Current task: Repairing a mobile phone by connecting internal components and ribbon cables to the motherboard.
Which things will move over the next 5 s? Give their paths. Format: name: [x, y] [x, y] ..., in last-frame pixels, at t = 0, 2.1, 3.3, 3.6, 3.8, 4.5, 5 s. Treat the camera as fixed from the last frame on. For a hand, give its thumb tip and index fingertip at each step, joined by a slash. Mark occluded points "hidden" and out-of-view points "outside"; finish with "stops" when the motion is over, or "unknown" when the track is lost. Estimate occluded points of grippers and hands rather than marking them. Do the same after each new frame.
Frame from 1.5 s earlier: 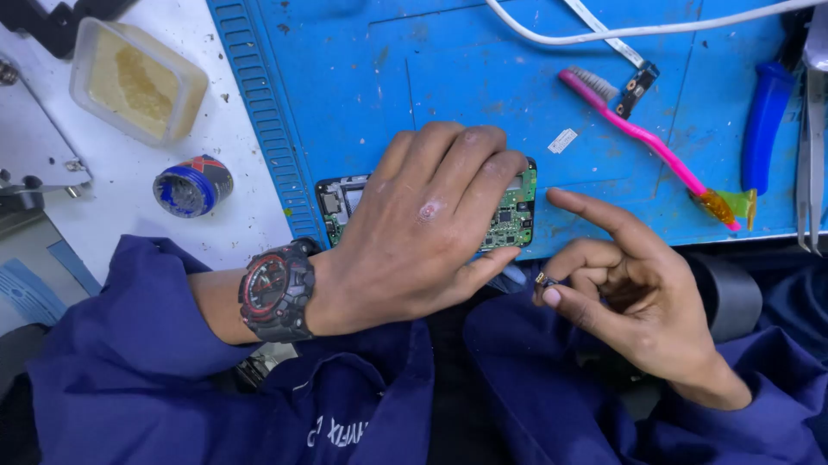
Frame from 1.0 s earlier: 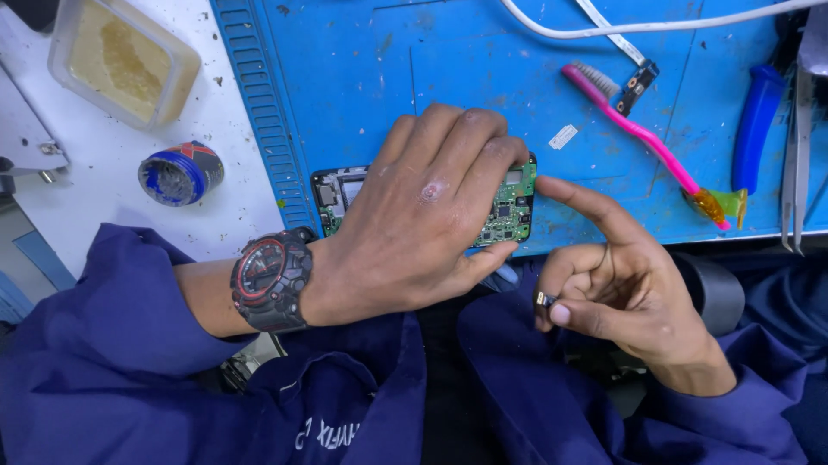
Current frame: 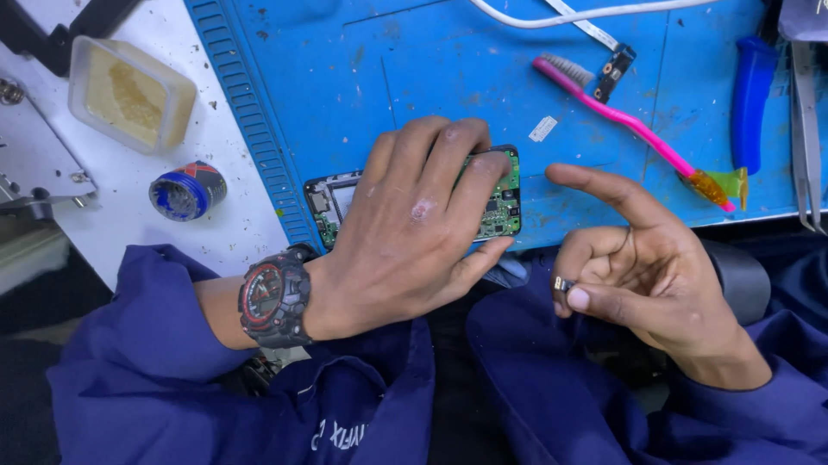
green phone motherboard: [498, 204] [509, 273] [556, 179] [548, 182] [547, 182] [545, 187] [537, 186]
small black camera module with flex connector: [563, 285] hidden [593, 224] [582, 226] [578, 228] [583, 197] [608, 184]
left hand: [511, 241]/[499, 163] [429, 202]/[385, 136] [561, 227]/[557, 155] [555, 229]/[543, 163] [555, 228]/[542, 162] [553, 226]/[553, 157] [549, 222]/[550, 154]

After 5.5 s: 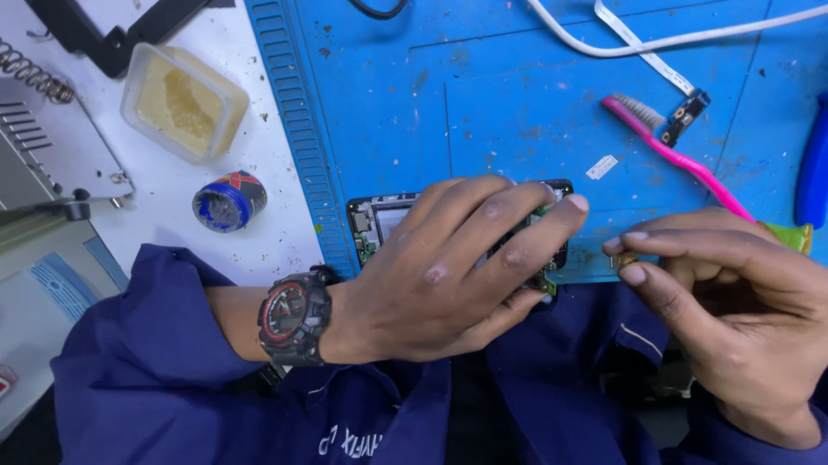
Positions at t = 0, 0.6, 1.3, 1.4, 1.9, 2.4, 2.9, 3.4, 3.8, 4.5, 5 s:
green phone motherboard: [540, 239] [549, 241] [526, 237] [526, 235] [543, 232] [569, 242] [588, 240] [594, 233] [600, 241] [574, 236] [551, 249]
small black camera module with flex connector: [624, 260] [607, 255] hidden hidden hidden [567, 255] hidden hidden hidden hidden hidden
left hand: [540, 278]/[576, 215] [556, 261]/[575, 215] [565, 240]/[572, 214] [563, 244]/[573, 213] [555, 274]/[584, 215] [565, 257]/[586, 223] [589, 221]/[580, 239] [584, 208]/[578, 230] [594, 211]/[569, 238] [580, 220]/[567, 232] [565, 228]/[562, 231]
right hand: [624, 266]/[634, 237] [605, 253]/[618, 241] [581, 247]/[603, 231] [581, 246]/[601, 228] [580, 255]/[584, 242] [578, 275]/[574, 242] [580, 274]/[574, 243] [574, 250]/[583, 232] [574, 245]/[583, 234] [567, 266]/[575, 246] [560, 281]/[547, 256]

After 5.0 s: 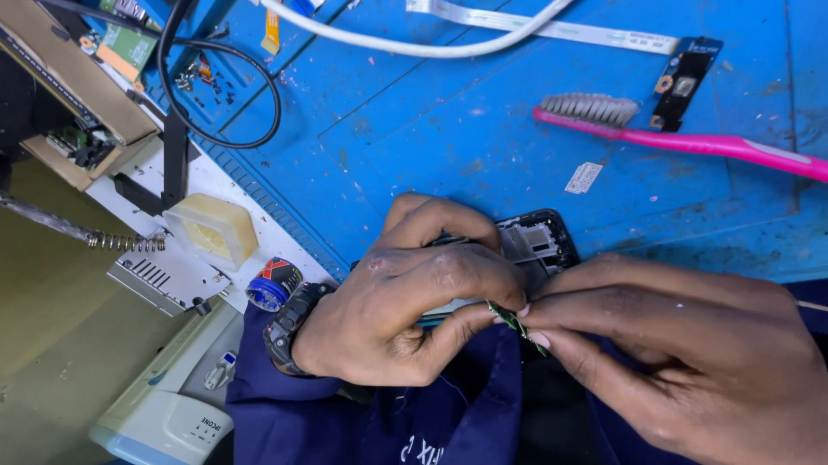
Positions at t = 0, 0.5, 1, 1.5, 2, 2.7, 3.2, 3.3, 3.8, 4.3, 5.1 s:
green phone motherboard: [510, 318] [505, 311] [510, 321] [474, 310] [507, 309] [522, 323] [458, 358] [450, 360] [442, 352] [428, 356] [419, 323]
small black camera module with flex connector: hidden hidden hidden hidden hidden [551, 283] [514, 288] [512, 285] [502, 308] [494, 333] [485, 341]
left hand: [493, 311]/[516, 297] [495, 322]/[514, 288] [492, 328]/[523, 302] [472, 393]/[426, 308] [455, 365]/[413, 300] [555, 309]/[514, 279] [484, 387]/[454, 323] [472, 394]/[444, 326] [472, 409]/[443, 332] [440, 393]/[436, 337] [441, 374]/[429, 343]
right hand: [545, 343]/[521, 316] [550, 333]/[515, 298] [553, 339]/[519, 295] [535, 359]/[488, 334] [545, 339]/[505, 310] [569, 303]/[553, 276] [538, 303]/[529, 286] [531, 298]/[520, 280] [508, 317]/[509, 299] [502, 345]/[492, 324] [501, 351]/[494, 328]

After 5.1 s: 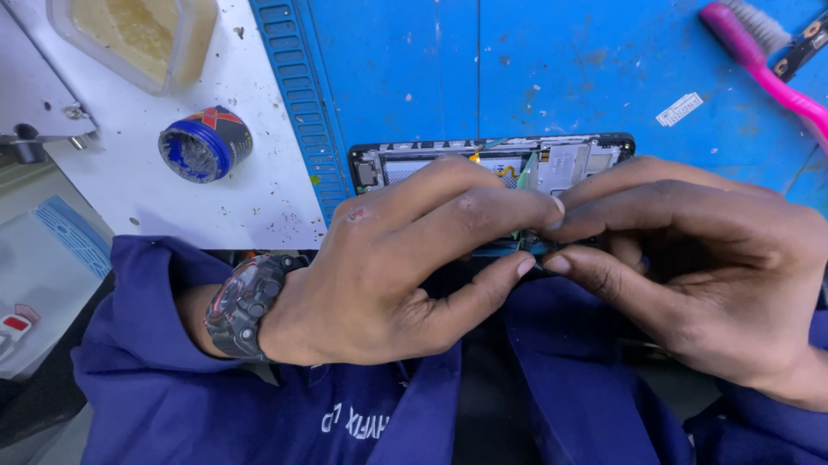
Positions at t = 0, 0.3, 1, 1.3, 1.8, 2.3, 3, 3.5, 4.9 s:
green phone motherboard: [524, 187] [524, 198] [522, 194] [530, 198] [507, 249] [513, 203] [541, 191] [544, 186] [545, 179]
left hand: [526, 258]/[545, 208] [521, 263]/[539, 226] [509, 257]/[535, 223] [513, 248]/[541, 225] [484, 204]/[532, 216] [508, 277]/[529, 242] [530, 256]/[539, 239] [539, 253]/[536, 234] [542, 238]/[537, 228]
right hand: [555, 257]/[557, 230] [539, 268]/[552, 237] [528, 267]/[540, 235] [536, 266]/[545, 239] [545, 264]/[544, 223] [531, 260]/[550, 231] [546, 264]/[531, 233] [567, 279]/[545, 246] [539, 258]/[518, 224]

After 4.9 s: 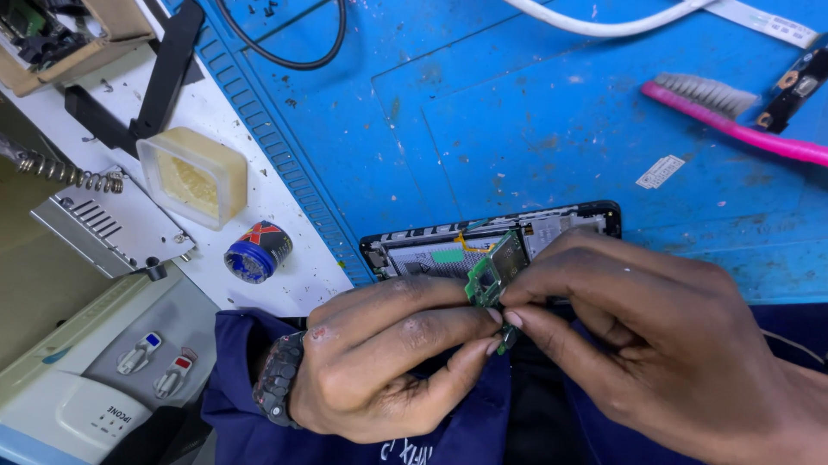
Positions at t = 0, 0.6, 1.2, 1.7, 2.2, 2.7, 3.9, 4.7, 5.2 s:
green phone motherboard: [499, 273] [486, 278] [475, 280] [466, 267] [456, 268] [459, 271] [462, 268] [520, 283] [531, 284]
left hand: [492, 336]/[491, 324] [483, 335]/[484, 324] [481, 350]/[479, 303] [475, 335]/[464, 297] [431, 343]/[476, 304] [445, 301]/[481, 310] [454, 310]/[477, 312] [523, 333]/[485, 309] [524, 323]/[497, 260]
right hand: [530, 331]/[503, 300] [520, 326]/[501, 301] [519, 313]/[522, 304] [530, 304]/[544, 297] [531, 307]/[544, 303] [526, 311]/[555, 322] [522, 295]/[555, 328] [567, 332]/[563, 298] [571, 376]/[546, 318]

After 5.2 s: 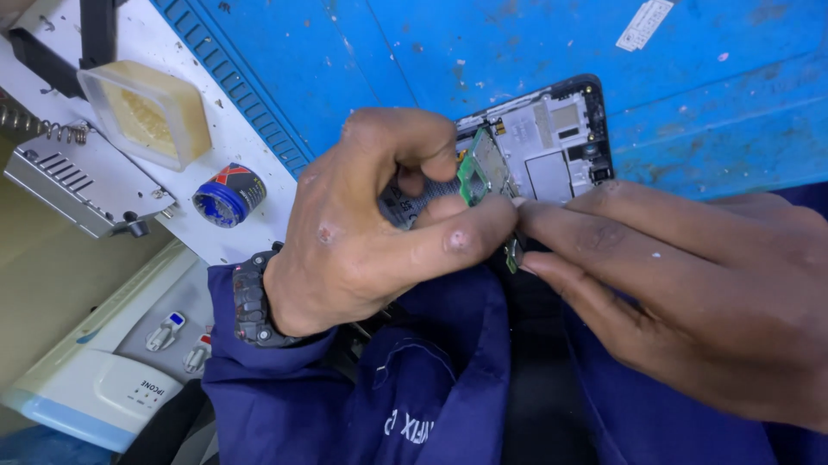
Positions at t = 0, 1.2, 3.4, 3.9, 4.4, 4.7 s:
green phone motherboard: [489, 178] [494, 191] [485, 244] [455, 259] [461, 237] [453, 241]
left hand: [484, 224]/[450, 157] [505, 212]/[484, 139] [474, 192]/[492, 225] [473, 289]/[467, 238] [477, 296]/[471, 217] [475, 294]/[464, 220]
right hand: [551, 290]/[517, 227] [538, 265]/[529, 247] [614, 157]/[608, 123] [650, 152]/[626, 126] [699, 155]/outside [739, 126]/outside

